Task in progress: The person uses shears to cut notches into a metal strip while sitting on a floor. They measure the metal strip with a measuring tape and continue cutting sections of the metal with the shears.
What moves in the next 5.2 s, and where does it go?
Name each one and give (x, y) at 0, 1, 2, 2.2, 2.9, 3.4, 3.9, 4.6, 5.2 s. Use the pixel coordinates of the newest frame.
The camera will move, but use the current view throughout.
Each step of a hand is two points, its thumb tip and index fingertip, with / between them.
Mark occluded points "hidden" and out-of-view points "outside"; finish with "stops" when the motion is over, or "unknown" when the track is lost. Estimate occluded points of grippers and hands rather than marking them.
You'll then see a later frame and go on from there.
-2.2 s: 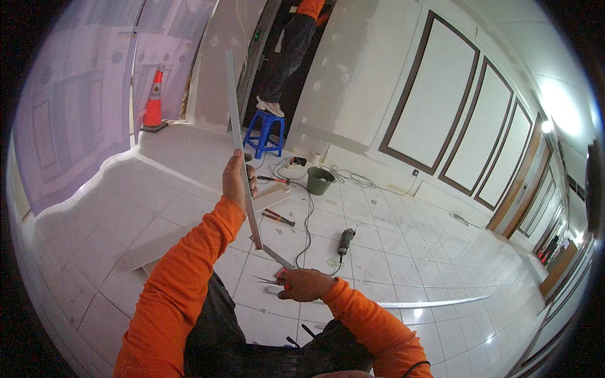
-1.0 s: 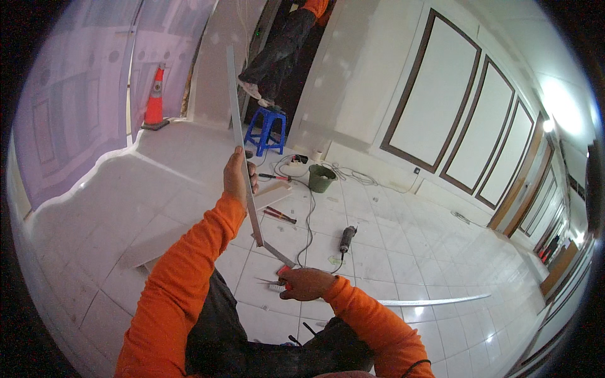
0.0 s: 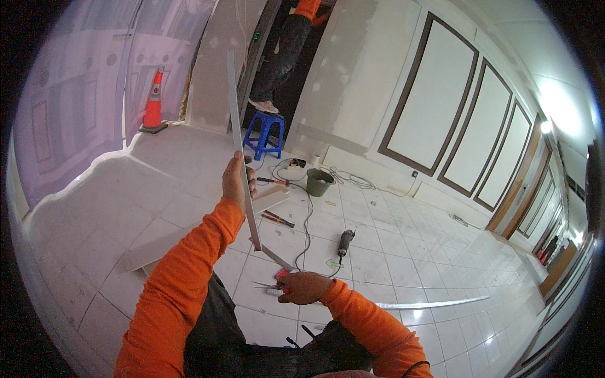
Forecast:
red-handled metal shears: (278, 287) (280, 289) (278, 288) (279, 287) (279, 285) (278, 284) (278, 287) (311, 276) (313, 273)
right hand: (282, 300)/(286, 288) (280, 300)/(288, 291) (280, 302)/(286, 291) (281, 300)/(285, 289) (280, 297)/(286, 287) (280, 298)/(287, 287) (280, 299)/(286, 288) (310, 288)/(316, 280) (313, 284)/(319, 280)

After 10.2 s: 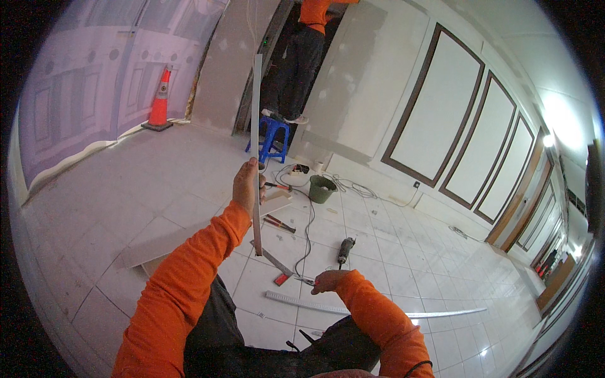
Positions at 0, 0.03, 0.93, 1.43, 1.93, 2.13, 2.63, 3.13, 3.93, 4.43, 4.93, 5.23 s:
short silver metal angle strip: (255, 158) (255, 158) (255, 157) (256, 156) (256, 156) (256, 156) (253, 155) (221, 163) (235, 170) (237, 169) (243, 170) (248, 173)
red-handled metal shears: (312, 282) (312, 282) (312, 282) (313, 282) (313, 282) (313, 282) (314, 264) (327, 237) (288, 260) stops
left hand: (253, 159)/(259, 171) (253, 159)/(259, 171) (254, 159)/(259, 170) (255, 158)/(260, 168) (255, 158)/(261, 169) (255, 157)/(260, 169) (248, 157)/(255, 167) (201, 151)/(219, 151) (207, 150)/(237, 148) (214, 148)/(238, 148) (218, 149)/(244, 149) (224, 152)/(250, 151)
right hand: (313, 294)/(319, 290) (313, 294)/(319, 290) (314, 293)/(320, 289) (312, 295)/(319, 290) (313, 295)/(320, 291) (314, 294)/(320, 289) (310, 279)/(316, 269) (323, 246)/(324, 237) (281, 269)/(288, 272) (282, 271)/(288, 271) (283, 264)/(288, 268) (281, 265)/(285, 265)

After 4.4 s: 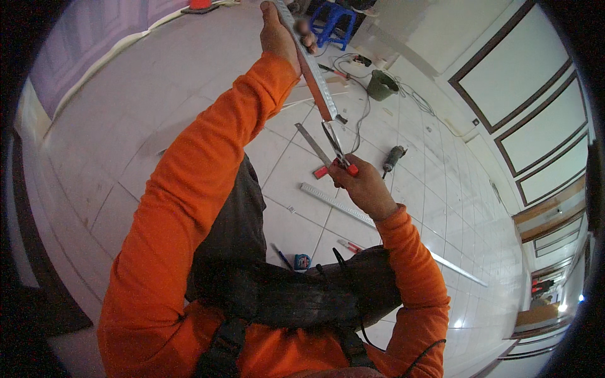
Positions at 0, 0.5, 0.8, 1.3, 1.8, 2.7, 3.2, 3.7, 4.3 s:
short silver metal angle strip: (295, 33) (305, 34) (311, 38) (308, 40) (308, 37) (312, 43) (293, 31) (310, 37) (311, 35)
left hand: (265, 6)/(299, 10) (272, 5)/(309, 10) (280, 8)/(317, 13) (277, 11)/(311, 16) (279, 5)/(313, 13) (284, 0)/(316, 17) outside (292, 2)/(318, 15) (289, 1)/(313, 17)

